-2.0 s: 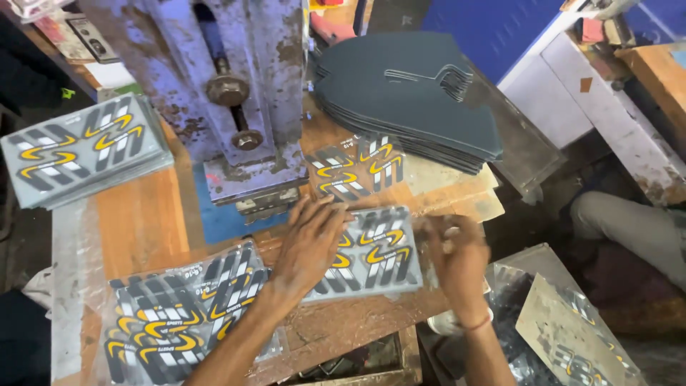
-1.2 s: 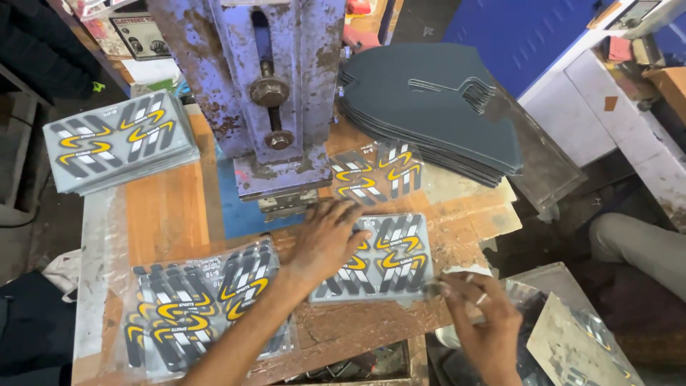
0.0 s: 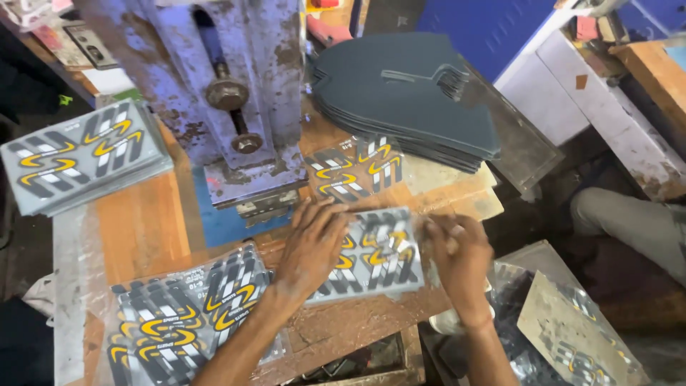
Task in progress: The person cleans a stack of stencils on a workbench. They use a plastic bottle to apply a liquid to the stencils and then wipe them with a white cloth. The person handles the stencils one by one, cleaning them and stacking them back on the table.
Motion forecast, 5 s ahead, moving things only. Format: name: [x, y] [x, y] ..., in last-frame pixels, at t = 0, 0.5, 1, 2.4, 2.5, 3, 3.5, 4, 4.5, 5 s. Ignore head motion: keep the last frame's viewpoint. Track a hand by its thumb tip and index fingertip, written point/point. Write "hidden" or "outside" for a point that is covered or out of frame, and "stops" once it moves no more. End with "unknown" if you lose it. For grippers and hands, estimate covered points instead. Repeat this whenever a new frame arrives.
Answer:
small white wiping cloth: [427, 227] [457, 276] [449, 287] hidden hidden [400, 262] [442, 236] [368, 255] [415, 209] [420, 224]
clear stencil sheet with black and yellow pattern: [362, 253] [209, 313] [206, 310] hidden hidden hidden hidden hidden hidden hidden
clear stencil sheet with black and yellow pattern: hidden hidden hidden [356, 249] [356, 249] [356, 249] [362, 252] [210, 308] stops
left hand: [342, 234]/[348, 217] [268, 277]/[264, 236] [357, 238]/[353, 218] [347, 231]/[341, 201] [344, 227]/[341, 205] [345, 231]/[348, 202] [331, 247]/[345, 225] [341, 237]/[335, 202] [341, 230]/[343, 208] [344, 230]/[344, 217]
right hand: [433, 233]/[431, 223] [467, 277]/[471, 265] [460, 288]/[464, 275] [365, 243]/[362, 234] [364, 229]/[359, 222] [414, 264]/[413, 250] [449, 234]/[451, 223] [381, 262]/[375, 251] [409, 214]/[409, 209] [420, 237]/[421, 230]

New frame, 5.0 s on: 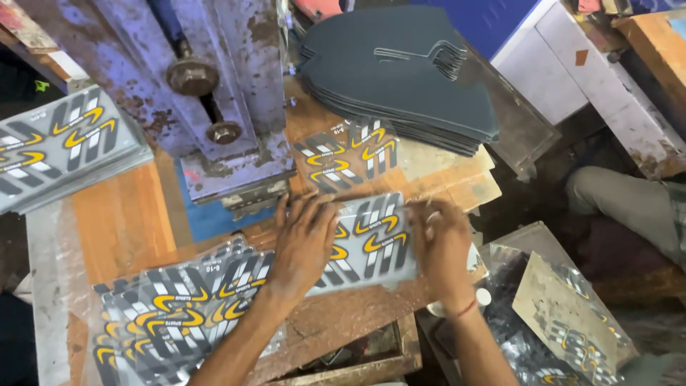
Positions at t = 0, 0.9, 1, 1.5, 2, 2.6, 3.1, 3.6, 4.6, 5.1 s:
small white wiping cloth: [416, 212] [362, 213] [365, 209] [384, 189] [403, 246] [445, 253] [423, 245] [402, 238] [445, 278] [429, 266]
clear stencil sheet with black and yellow pattern: hidden [353, 249] [353, 249] [353, 249] [353, 249] [214, 315] [201, 311] stops
left hand: [337, 222]/[336, 209] [331, 230]/[323, 194] [337, 221]/[328, 192] [337, 221]/[336, 203] [338, 226]/[340, 212] [261, 277]/[266, 244] [335, 219]/[329, 198] [337, 220]/[340, 198] [329, 215]/[329, 212] [331, 214]/[331, 209]
right hand: [417, 225]/[417, 219] [371, 228]/[369, 218] [363, 235]/[363, 236] [393, 197]/[386, 192] [406, 253]/[398, 247] [459, 258]/[459, 244] [364, 230]/[354, 224] [411, 245]/[403, 232] [461, 284]/[458, 268] [442, 278]/[442, 258]

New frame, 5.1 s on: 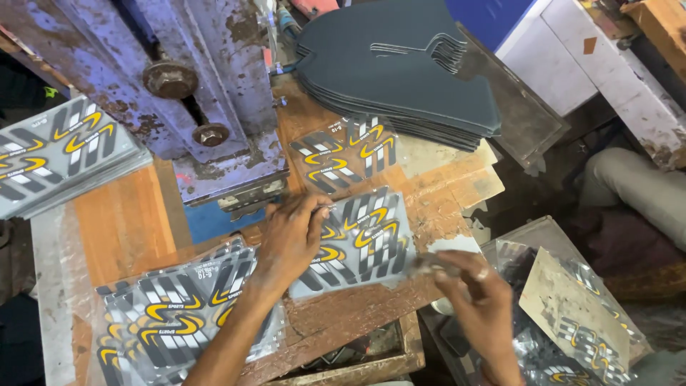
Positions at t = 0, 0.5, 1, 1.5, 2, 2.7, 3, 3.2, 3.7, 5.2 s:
small white wiping cloth: [426, 264] [394, 212] [465, 261] [475, 265] [463, 263] [364, 222] [410, 183] [417, 224] [402, 216] [476, 273]
clear plastic bottle: [442, 307] [442, 307] [442, 307] [442, 307] [442, 307] [442, 307] [442, 307] [442, 307] [442, 307] [456, 298]
clear stencil sheet with black and yellow pattern: [348, 236] [348, 236] [347, 238] [196, 306] [185, 306] [185, 306] [185, 306] [185, 306] [185, 306] hidden
left hand: [325, 211]/[326, 206] [330, 216]/[328, 209] [327, 215]/[325, 210] [207, 276]/[201, 246] [332, 241]/[321, 198] [332, 230]/[332, 198] [334, 225]/[334, 204] [337, 222]/[331, 208] [337, 223]/[332, 207] [470, 320]/[434, 279]
right hand: [438, 276]/[438, 255] [398, 214]/[395, 211] [478, 267]/[474, 246] [484, 278]/[486, 248] [475, 271]/[483, 244] [367, 241]/[368, 241] [414, 188]/[411, 173] [425, 233]/[421, 219] [414, 228]/[413, 229] [482, 286]/[479, 272]

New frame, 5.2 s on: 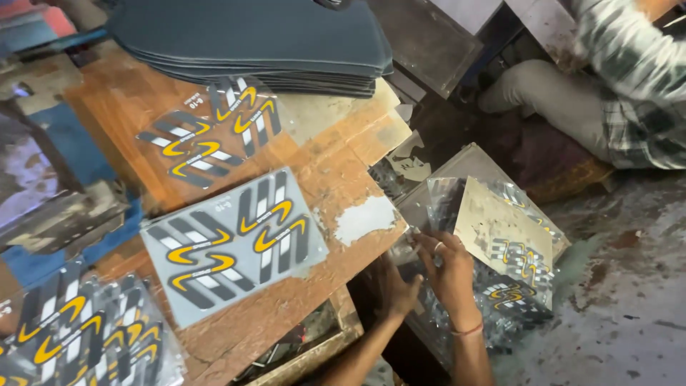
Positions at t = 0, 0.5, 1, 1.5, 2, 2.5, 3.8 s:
small white wiping cloth: [415, 237] [432, 218] [412, 218] [409, 222] [411, 218] [418, 227] [481, 230]
clear plastic bottle: [403, 261] [411, 250] [418, 284] [421, 287] [418, 283] [405, 262] hidden
left hand: [421, 276]/[381, 245] [425, 262]/[393, 233] [432, 268]/[391, 266] [432, 267]/[393, 269] [433, 269]/[395, 265] [418, 259]/[387, 238] [444, 333]/[411, 284]
right hand: [423, 248]/[418, 235] [437, 218]/[431, 206] [413, 222]/[409, 218] [409, 226]/[407, 224] [411, 221]/[406, 220] [424, 222]/[413, 215] [491, 225]/[483, 219]

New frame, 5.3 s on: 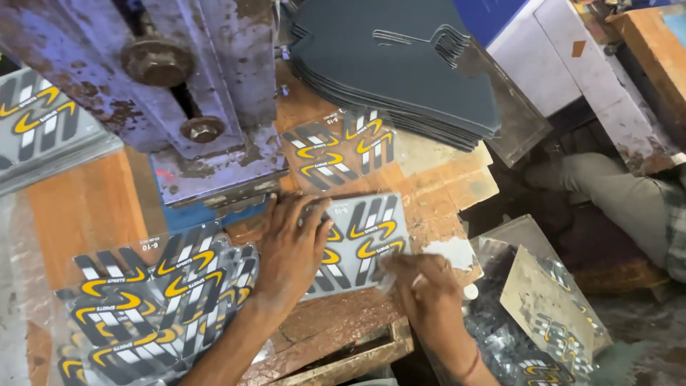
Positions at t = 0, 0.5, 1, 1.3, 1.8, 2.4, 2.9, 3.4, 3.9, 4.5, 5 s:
small white wiping cloth: [388, 270] [449, 260] [467, 271] [446, 273] [353, 223] [385, 264] [459, 245] [461, 285] [459, 290] stops
clear stencil sheet with black and yellow pattern: [349, 244] [349, 244] [327, 258] [170, 310] [162, 310] stops
left hand: [331, 224]/[325, 200] [332, 224]/[328, 218] [292, 247]/[285, 236] [188, 284]/[177, 256] [328, 221]/[323, 194] [328, 223]/[330, 200] [330, 221]/[327, 204] [344, 224]/[333, 199] [337, 219]/[333, 208] stops
right hand: [399, 271]/[390, 264] [456, 257]/[458, 241] [474, 273]/[470, 260] [451, 274]/[451, 253] [366, 236]/[348, 222] [402, 274]/[389, 256] [460, 247]/[461, 233] [467, 281]/[467, 268] [466, 290]/[464, 277] stops

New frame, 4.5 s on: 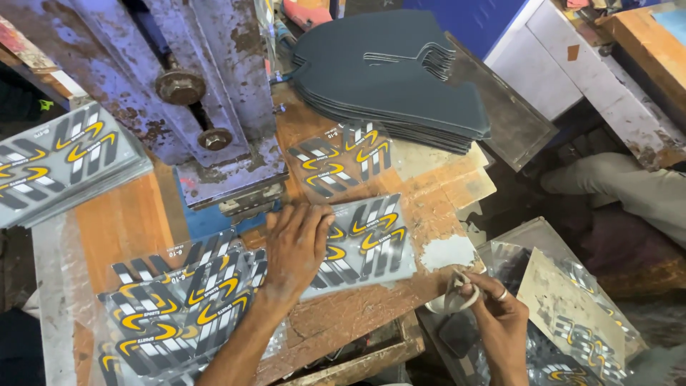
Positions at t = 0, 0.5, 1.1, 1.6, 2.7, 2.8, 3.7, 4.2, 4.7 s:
small white wiping cloth: [459, 289] [459, 290] [407, 251] [361, 203] [458, 252] [455, 268] [401, 211] [407, 206] hidden
clear stencil sheet with black and yellow pattern: [352, 242] [352, 241] [183, 308] [174, 316] [174, 316] hidden hidden hidden hidden
clear stencil sheet with black and yellow pattern: hidden hidden [343, 248] [343, 248] [312, 284] [243, 311] [188, 312] stops
left hand: [331, 218]/[327, 214] [333, 219]/[329, 215] [296, 261]/[287, 223] [330, 231]/[325, 206] [289, 275]/[287, 263] [233, 288]/[231, 266] [328, 231]/[324, 207] [330, 227]/[324, 200] [330, 227]/[326, 218]
right hand: [465, 289]/[464, 278] [467, 289]/[465, 278] [417, 265]/[411, 239] [365, 212]/[354, 206] [464, 254]/[462, 236] [460, 266]/[457, 248] [406, 221]/[397, 205] [423, 214]/[413, 200] unknown

